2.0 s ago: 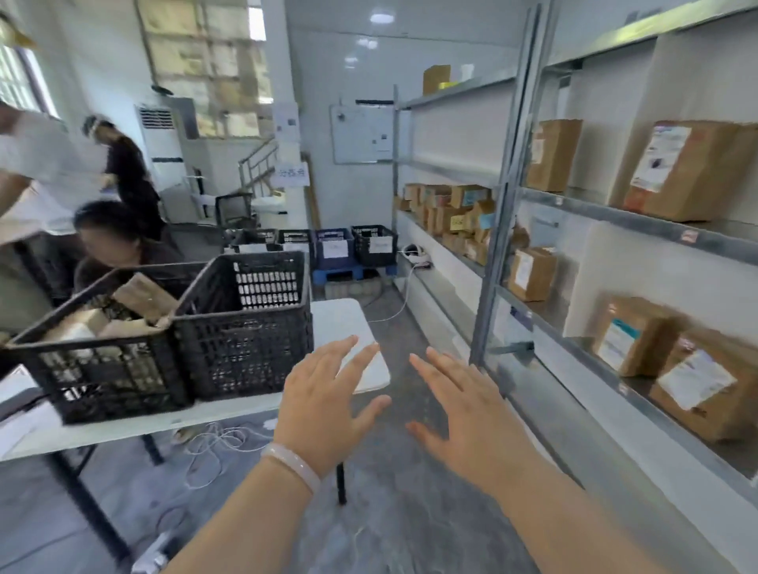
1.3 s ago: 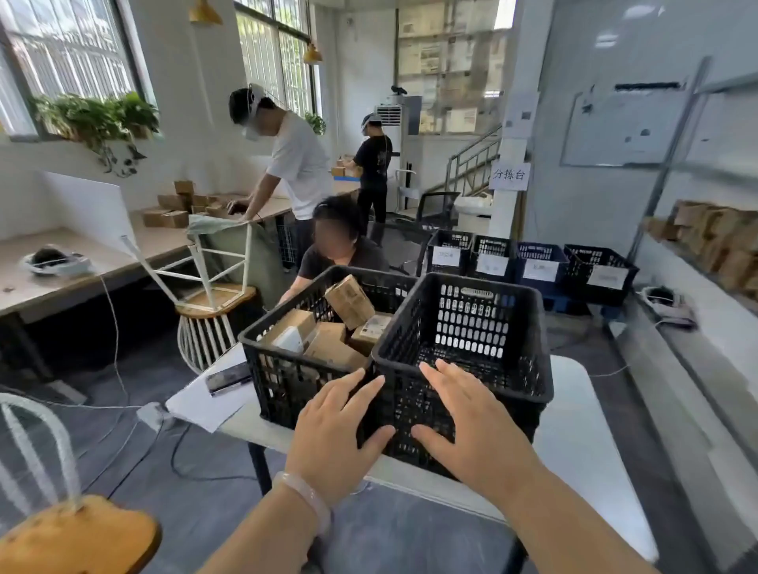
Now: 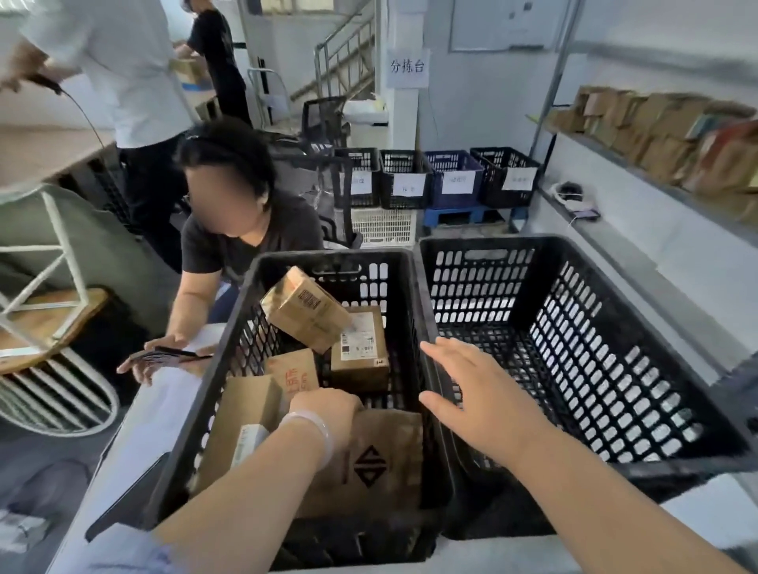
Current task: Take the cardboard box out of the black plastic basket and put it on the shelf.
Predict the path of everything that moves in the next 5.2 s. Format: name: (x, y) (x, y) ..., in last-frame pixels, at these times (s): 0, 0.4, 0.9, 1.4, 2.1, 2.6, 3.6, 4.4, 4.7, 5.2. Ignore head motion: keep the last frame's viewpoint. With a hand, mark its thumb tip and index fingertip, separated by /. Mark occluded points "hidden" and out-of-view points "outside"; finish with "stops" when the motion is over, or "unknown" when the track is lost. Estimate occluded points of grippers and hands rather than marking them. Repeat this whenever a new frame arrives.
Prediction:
large cardboard box marked 7786: (365, 462) (352, 366) (389, 305) (383, 289) (430, 277) (713, 302) hidden hidden hidden hidden
left hand: (353, 433)/(363, 408) (321, 338)/(318, 313) (333, 308)/(324, 297) (400, 286)/(332, 255) (407, 310)/(357, 246) (646, 303)/(637, 226) unknown
right hand: (419, 388)/(419, 334) (425, 332)/(436, 280) (443, 293)/(419, 307) (430, 290)/(410, 264) (454, 295)/(492, 227) (726, 341)/outside unknown

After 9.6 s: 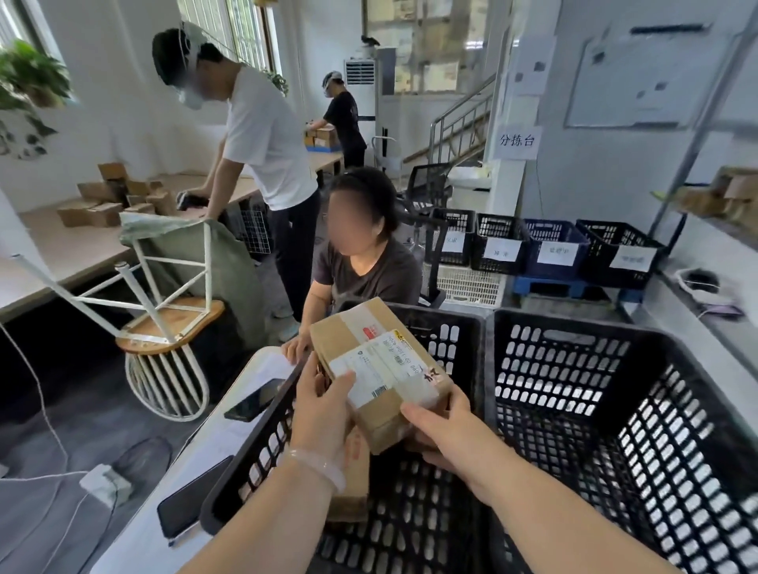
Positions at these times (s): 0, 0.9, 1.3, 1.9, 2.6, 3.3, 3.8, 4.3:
white-taped cardboard box marked 2-4: (379, 373) (421, 406) (582, 369) hidden hidden hidden hidden hidden
left hand: (352, 370)/(333, 341) (419, 384)/(409, 345) (569, 365)/(546, 305) unknown
right hand: (398, 404)/(432, 371) (462, 362)/(492, 305) (613, 399)/(680, 348) unknown

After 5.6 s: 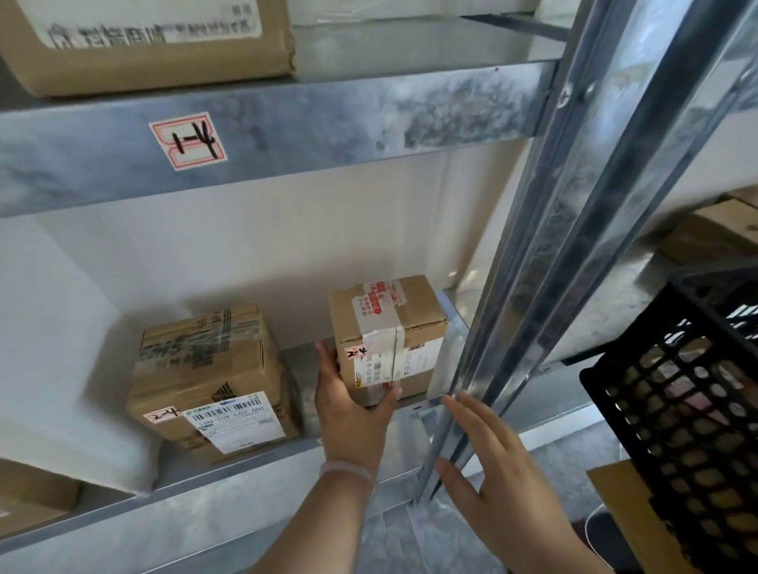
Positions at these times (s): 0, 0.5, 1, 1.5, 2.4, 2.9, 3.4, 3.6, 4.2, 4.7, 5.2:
left hand: (399, 385)/(333, 335) (366, 478)/(319, 409) outside unknown
right hand: (433, 466)/(450, 402) (379, 505)/(383, 420) unknown

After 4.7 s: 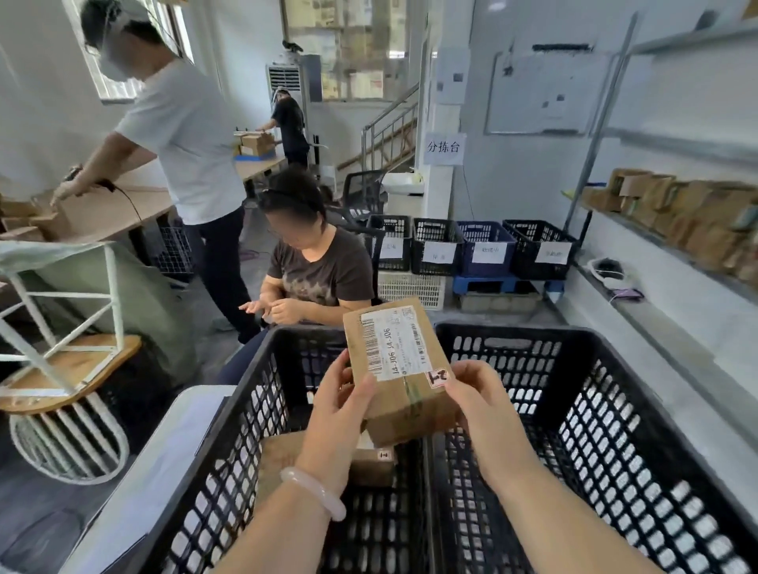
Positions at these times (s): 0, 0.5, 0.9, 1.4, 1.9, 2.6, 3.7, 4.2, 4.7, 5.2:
small cardboard box marked 2-1: (400, 370) (648, 413) outside hidden outside outside outside outside outside hidden
left hand: (378, 374)/(361, 349) (689, 441)/(559, 360) outside unknown
right hand: (439, 381)/(439, 375) (706, 469)/(735, 414) outside unknown

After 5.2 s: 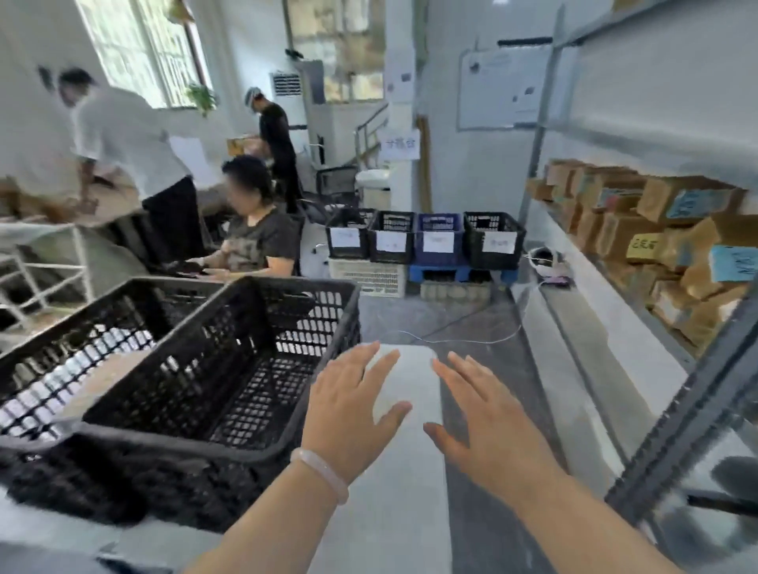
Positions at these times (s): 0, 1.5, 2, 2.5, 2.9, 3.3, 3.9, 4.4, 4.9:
white-labelled cardboard box marked 1-1: hidden (148, 335) (194, 352) (169, 329) (123, 291) (110, 291) (99, 302) (183, 285) (390, 381)
left hand: (407, 403)/(393, 356) (132, 347)/(134, 325) (169, 360)/(181, 349) (147, 326)/(153, 316) (104, 294)/(109, 288) (93, 291)/(74, 252) (89, 289)/(96, 264) (168, 286)/(166, 232) (356, 423)/(328, 288)
right hand: (426, 422)/(433, 362) (142, 314)/(154, 286) (186, 351)/(209, 353) (166, 325)/(189, 329) (100, 290)/(159, 287) (104, 289)/(162, 259) (109, 274)/(145, 249) (170, 287)/(195, 262) (365, 408)/(456, 359)

